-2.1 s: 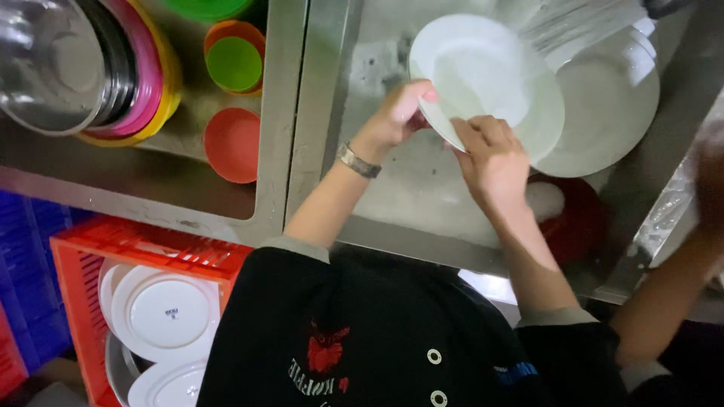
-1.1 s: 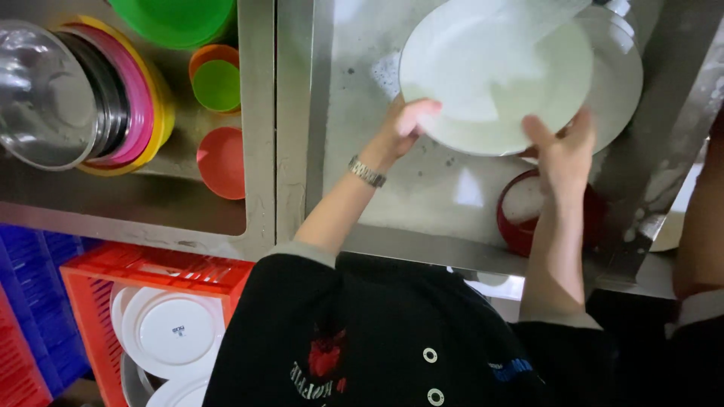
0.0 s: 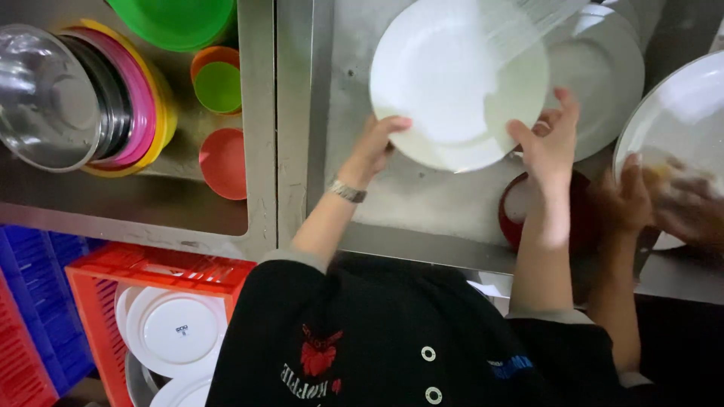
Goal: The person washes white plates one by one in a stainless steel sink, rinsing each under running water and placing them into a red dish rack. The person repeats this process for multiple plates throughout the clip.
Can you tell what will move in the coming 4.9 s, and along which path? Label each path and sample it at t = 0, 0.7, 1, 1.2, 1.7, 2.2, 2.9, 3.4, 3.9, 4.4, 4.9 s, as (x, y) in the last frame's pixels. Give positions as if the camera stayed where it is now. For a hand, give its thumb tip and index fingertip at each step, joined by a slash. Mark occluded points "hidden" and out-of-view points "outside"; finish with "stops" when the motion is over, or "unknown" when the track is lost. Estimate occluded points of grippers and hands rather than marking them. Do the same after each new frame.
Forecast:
white round plate: (459, 81) (443, 83) (476, 99) (433, 98) (271, 201) (176, 372) (180, 338) stops
left hand: (412, 123)/(411, 93) (371, 118)/(355, 73) (381, 141)/(398, 131) (359, 162)/(367, 156) (212, 315)/(214, 291) outside outside (309, 231)/(312, 231) (381, 161)/(379, 161) (369, 151)/(370, 159) (382, 101)/(373, 130)
right hand: (508, 122)/(540, 90) (515, 87)/(501, 64) (607, 124)/(581, 98) (489, 61)/(473, 63) (259, 202)/(269, 185) (137, 388)/(142, 361) (195, 391)/(188, 381) (333, 227)/(328, 221) (399, 166)/(404, 150) (391, 191)/(391, 168) (403, 130)/(406, 126)

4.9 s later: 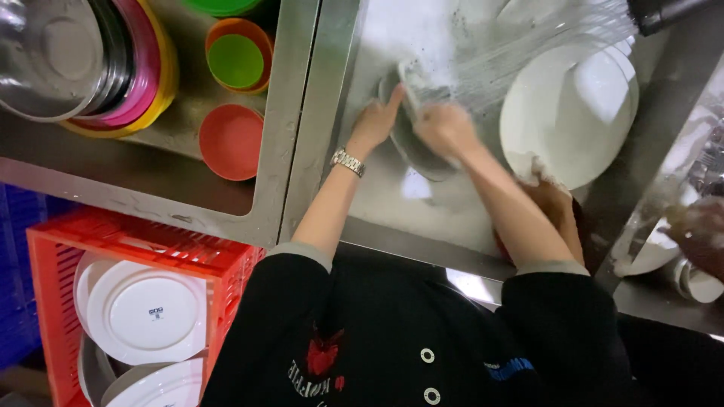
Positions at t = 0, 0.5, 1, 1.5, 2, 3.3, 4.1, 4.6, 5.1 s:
white round plate: (419, 124) (479, 136) (457, 60) (489, 104) (438, 79) (503, 104) (525, 99) (451, 82) (480, 88)
left hand: (407, 90)/(389, 119) (415, 32)/(402, 18) (496, 58)/(508, 13) (427, 86)/(430, 56) (371, 66)/(358, 43) (482, 79)/(473, 71) (452, 123)/(459, 107) (404, 127)/(417, 65) (419, 129)/(440, 83)
right hand: (419, 123)/(421, 121) (531, 91)/(559, 125) (524, 50)/(500, 70) (564, 111)/(545, 107) (514, 67)/(504, 54) (473, 88)/(502, 52) (558, 148)/(580, 127) (479, 106)/(480, 94) (545, 100)/(535, 76)

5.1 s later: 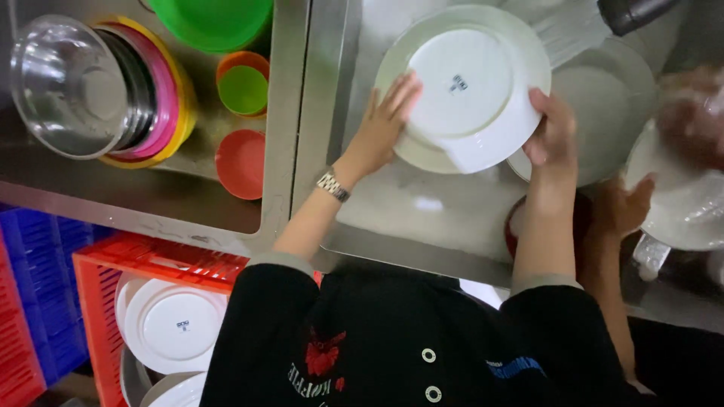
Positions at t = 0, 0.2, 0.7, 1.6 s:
white round plate: (464, 88) (485, 111) (342, 181) (145, 301)
left hand: (408, 134)/(420, 88) (413, 132)/(399, 83) (289, 237)/(278, 206) outside
right hand: (533, 94)/(523, 71) (543, 140)/(534, 108) (417, 185)/(404, 163) (160, 295)/(162, 283)

